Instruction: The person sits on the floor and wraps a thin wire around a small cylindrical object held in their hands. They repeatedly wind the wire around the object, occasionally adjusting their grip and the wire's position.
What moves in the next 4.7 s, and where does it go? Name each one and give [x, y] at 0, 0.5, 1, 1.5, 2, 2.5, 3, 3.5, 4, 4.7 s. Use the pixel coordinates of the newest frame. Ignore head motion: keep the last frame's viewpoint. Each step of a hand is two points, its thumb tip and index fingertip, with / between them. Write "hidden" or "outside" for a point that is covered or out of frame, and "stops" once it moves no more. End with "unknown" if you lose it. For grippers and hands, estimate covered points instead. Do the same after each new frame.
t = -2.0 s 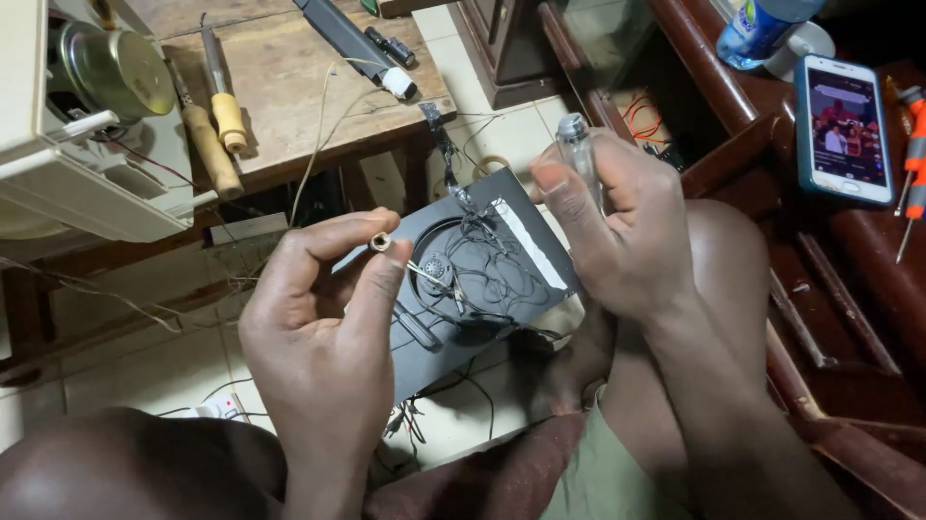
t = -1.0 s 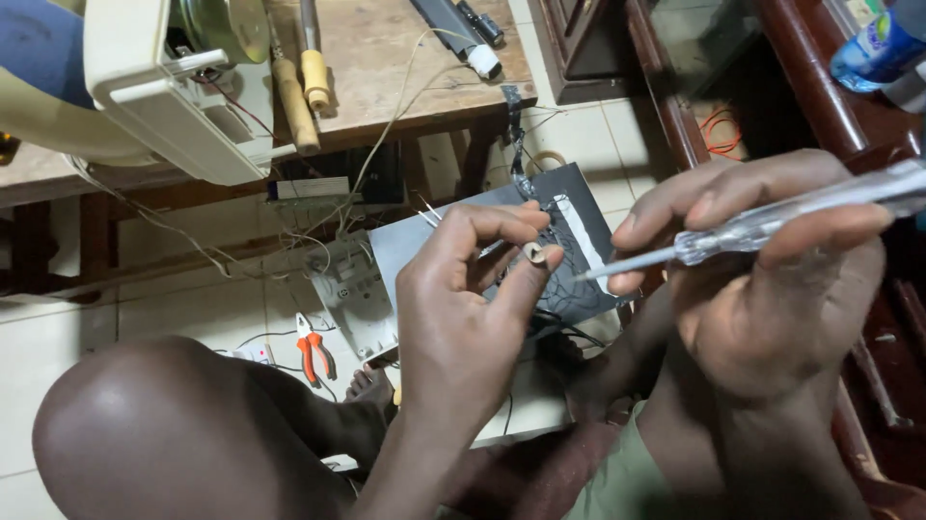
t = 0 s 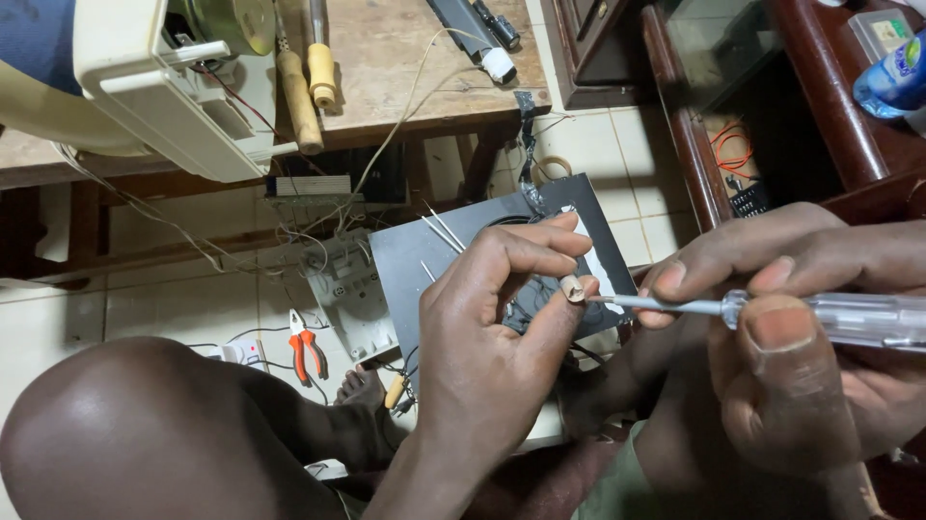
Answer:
small white ceramic cylinder with dark cap: [572, 289] [576, 290] [571, 284] [576, 284] [599, 266] [595, 260] [585, 248] [600, 232] [592, 230] [581, 240]
clear-handled tester screwdriver: [774, 313] [778, 320] [776, 324] [769, 327] [791, 236] [809, 214] [733, 198] [706, 198] [688, 207] [661, 226]
left hand: [588, 280]/[570, 275] [589, 278]/[575, 277] [571, 276]/[567, 273] [566, 283]/[570, 274] [581, 278]/[583, 264] [582, 277]/[576, 204] [572, 269]/[540, 173] [569, 266]/[540, 186] [539, 244]/[526, 199] [529, 236]/[538, 205]
right hand: [772, 304]/[767, 280] [767, 318]/[762, 294] [742, 307]/[751, 291] [713, 322]/[738, 290] [803, 203]/[789, 207] [879, 161]/[818, 184] [662, 219]/[636, 185] [636, 215]/[631, 230] [626, 231]/[617, 234] [595, 252]/[596, 223]

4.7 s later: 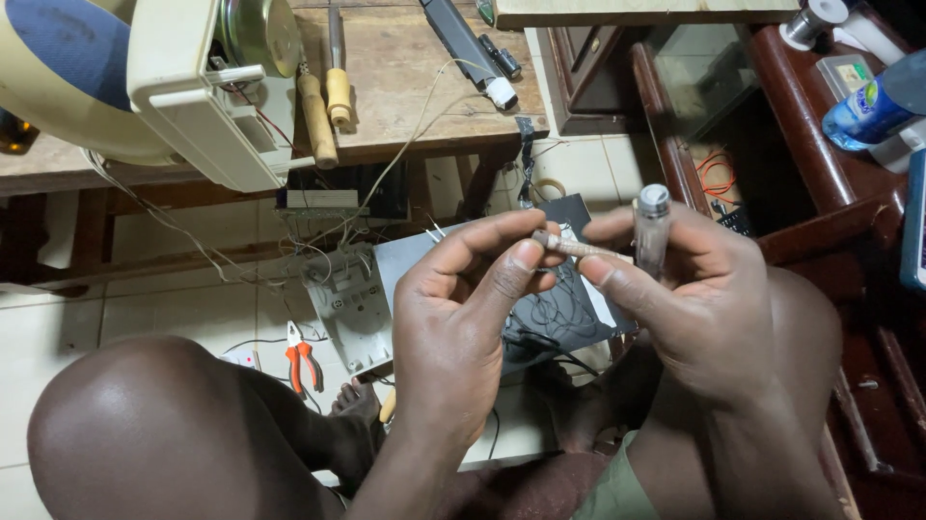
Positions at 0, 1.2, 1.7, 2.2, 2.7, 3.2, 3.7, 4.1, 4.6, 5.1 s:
small white ceramic cylinder with dark cap: [579, 250] [572, 253] [562, 263] [335, 158] [354, 130] [397, 183] [444, 202] [462, 185] [482, 208] [485, 212]
clear-handled tester screwdriver: [650, 238] [658, 227] [644, 234] [553, 150] [465, 104] [437, 79] stops
left hand: [533, 244]/[541, 218] [563, 262]/[545, 196] [573, 267]/[576, 243] [285, 156]/[285, 108] [308, 118]/[304, 107] [360, 174]/[345, 166] [430, 186]/[415, 182] [452, 197]/[440, 160] [466, 198]/[461, 159] [476, 196]/[477, 163]
right hand: [591, 262]/[591, 237] [581, 272]/[589, 247] [576, 284]/[583, 250] [552, 177]/[558, 131] [466, 113]/[471, 98] [462, 111]/[452, 98] [451, 210]/[444, 199] [477, 195]/[475, 184] [485, 192]/[480, 182] [489, 201]/[498, 191]

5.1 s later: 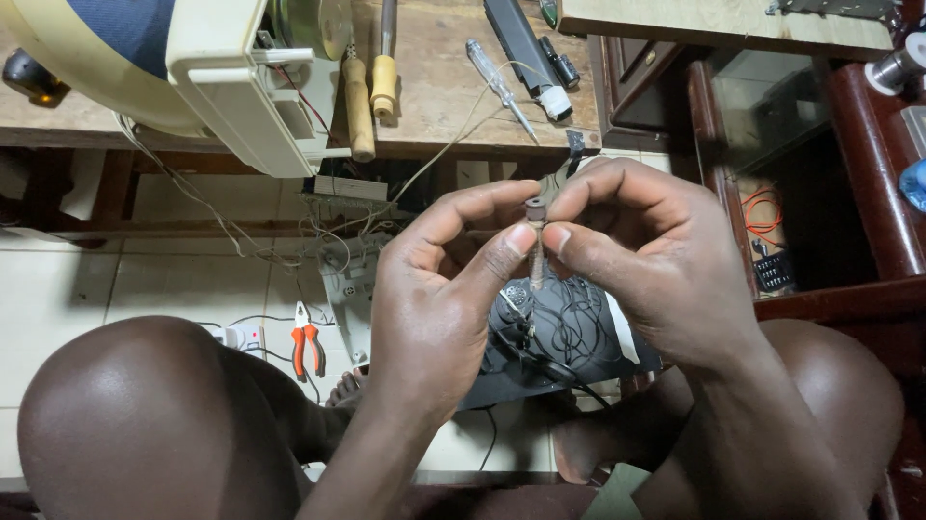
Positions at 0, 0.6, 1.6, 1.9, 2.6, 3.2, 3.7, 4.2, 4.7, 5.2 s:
small white ceramic cylinder with dark cap: [537, 246] [532, 251] [537, 257] [531, 258] [524, 259] [510, 258] [523, 254] [518, 249] [514, 254] [518, 263]
left hand: [532, 229]/[536, 191] [526, 228]/[532, 189] [537, 231]/[534, 192] [532, 230]/[533, 194] [529, 233]/[532, 191] [513, 225]/[526, 203] [530, 225]/[527, 186] [512, 222]/[519, 189] [513, 221]/[522, 195] [528, 230]/[527, 195]
right hand: [542, 233]/[554, 224] [556, 228]/[555, 217] [552, 230]/[551, 237] [545, 230]/[550, 245] [555, 233]/[557, 254] [530, 237]/[531, 224] [551, 214]/[545, 238] [554, 225]/[544, 224] [536, 229]/[533, 209] [551, 225]/[551, 246]

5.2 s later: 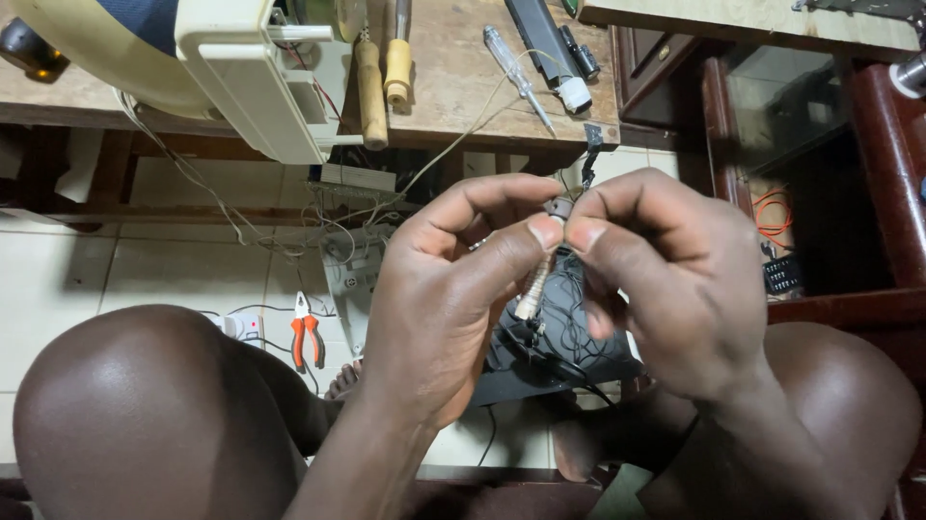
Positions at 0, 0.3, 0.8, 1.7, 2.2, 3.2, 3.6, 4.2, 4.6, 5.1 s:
small white ceramic cylinder with dark cap: [543, 261] [552, 264] [542, 249] [564, 246] [563, 237] [566, 229] [547, 207] [552, 240] [546, 218] [565, 266]
thin wire: hidden hidden hidden hidden [576, 218] [597, 239] [573, 223] [583, 207] [571, 234] [609, 237]
left hand: [556, 227]/[554, 191] [563, 228]/[573, 195] [545, 215]/[556, 187] [561, 228]/[566, 177] [581, 245]/[585, 202] [560, 237]/[569, 195] [529, 217]/[552, 195] [546, 252]/[557, 219] [534, 226]/[551, 199] [553, 263]/[568, 255]
right hand: [580, 223]/[577, 245] [604, 229]/[589, 249] [574, 225]/[583, 210] [583, 214]/[591, 203] [579, 233]/[581, 219] [606, 251]/[609, 265] [575, 250]/[586, 191] [598, 188]/[597, 202] [575, 252]/[572, 257] [636, 212]/[637, 224]

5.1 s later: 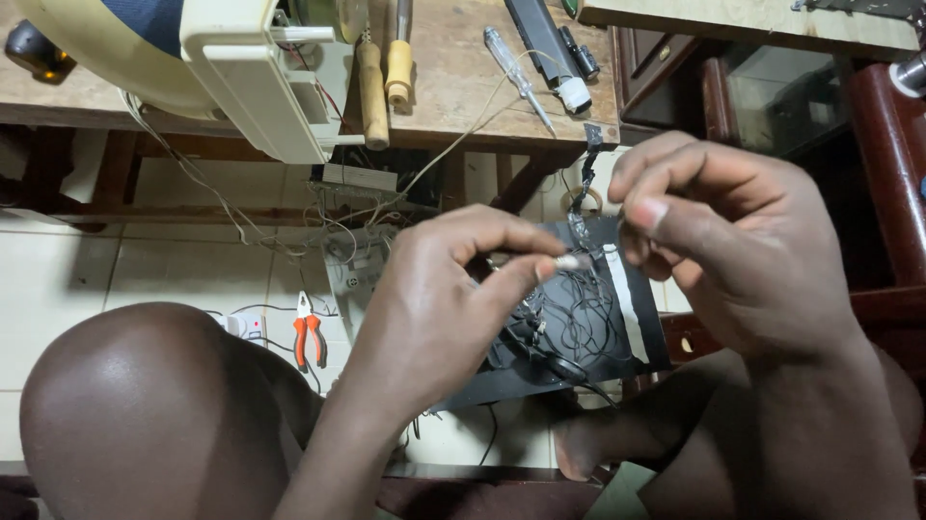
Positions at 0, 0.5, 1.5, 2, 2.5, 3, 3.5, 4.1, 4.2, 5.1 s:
small white ceramic cylinder with dark cap: [561, 263] [523, 208] [470, 188] [536, 254] [497, 211] [484, 205] [492, 200] [515, 194] [498, 209] [494, 222]
thin wire: [605, 234] [552, 243] [517, 223] [629, 207] [550, 240] [553, 211] [515, 200] [538, 198] [538, 203] [540, 236]
left hand: [550, 260]/[565, 252] [520, 213]/[531, 193] [481, 187]/[474, 162] [551, 256]/[554, 222] [503, 198]/[505, 187] [486, 185]/[492, 195] [476, 180]/[481, 199] [505, 195]/[514, 188] [510, 205]/[516, 201] [501, 228]/[514, 215]
right hand: [631, 209]/[632, 221] [564, 293]/[557, 299] [564, 320]/[569, 331] [721, 143]/[712, 169] [573, 264]/[578, 272] [587, 221]/[597, 221] [523, 233]/[525, 193] [547, 208]/[543, 188] [547, 203]/[543, 199] [559, 255]/[544, 248]

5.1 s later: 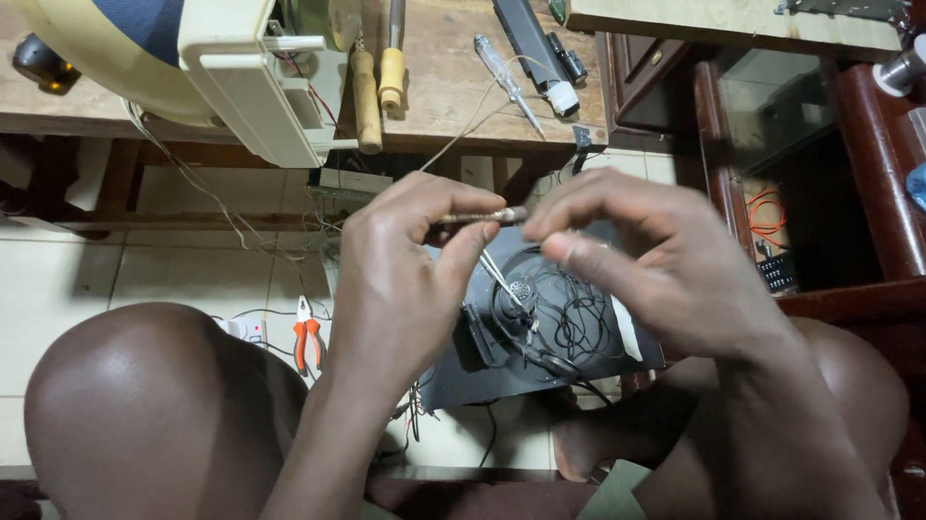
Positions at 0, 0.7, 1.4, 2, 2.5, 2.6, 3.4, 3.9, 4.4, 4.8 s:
small white ceramic cylinder with dark cap: [483, 218] [545, 255] [517, 246] [521, 253] [510, 202] [512, 202] [529, 210] [524, 195] [510, 227] [509, 220]
thin wire: [527, 231] [575, 219] [554, 260] [593, 259] [546, 203] [545, 204] [550, 203] [536, 202] [545, 209] [537, 230]
left hand: [490, 224]/[502, 211] [556, 268]/[566, 247] [500, 256]/[527, 239] [529, 266]/[536, 239] [501, 208]/[509, 195] [504, 208]/[512, 198] [530, 226]/[538, 210] [518, 203]/[540, 203] [511, 238]/[519, 216] [525, 225]/[526, 205]
right hand: [546, 248]/[531, 242] [593, 185]/[592, 179] [633, 293]/[602, 289] [741, 176]/[663, 214] [586, 213]/[589, 163] [568, 219]/[581, 169] [550, 201]/[563, 188] [538, 219]/[559, 165] [565, 189]/[556, 177] [538, 263]/[521, 242]

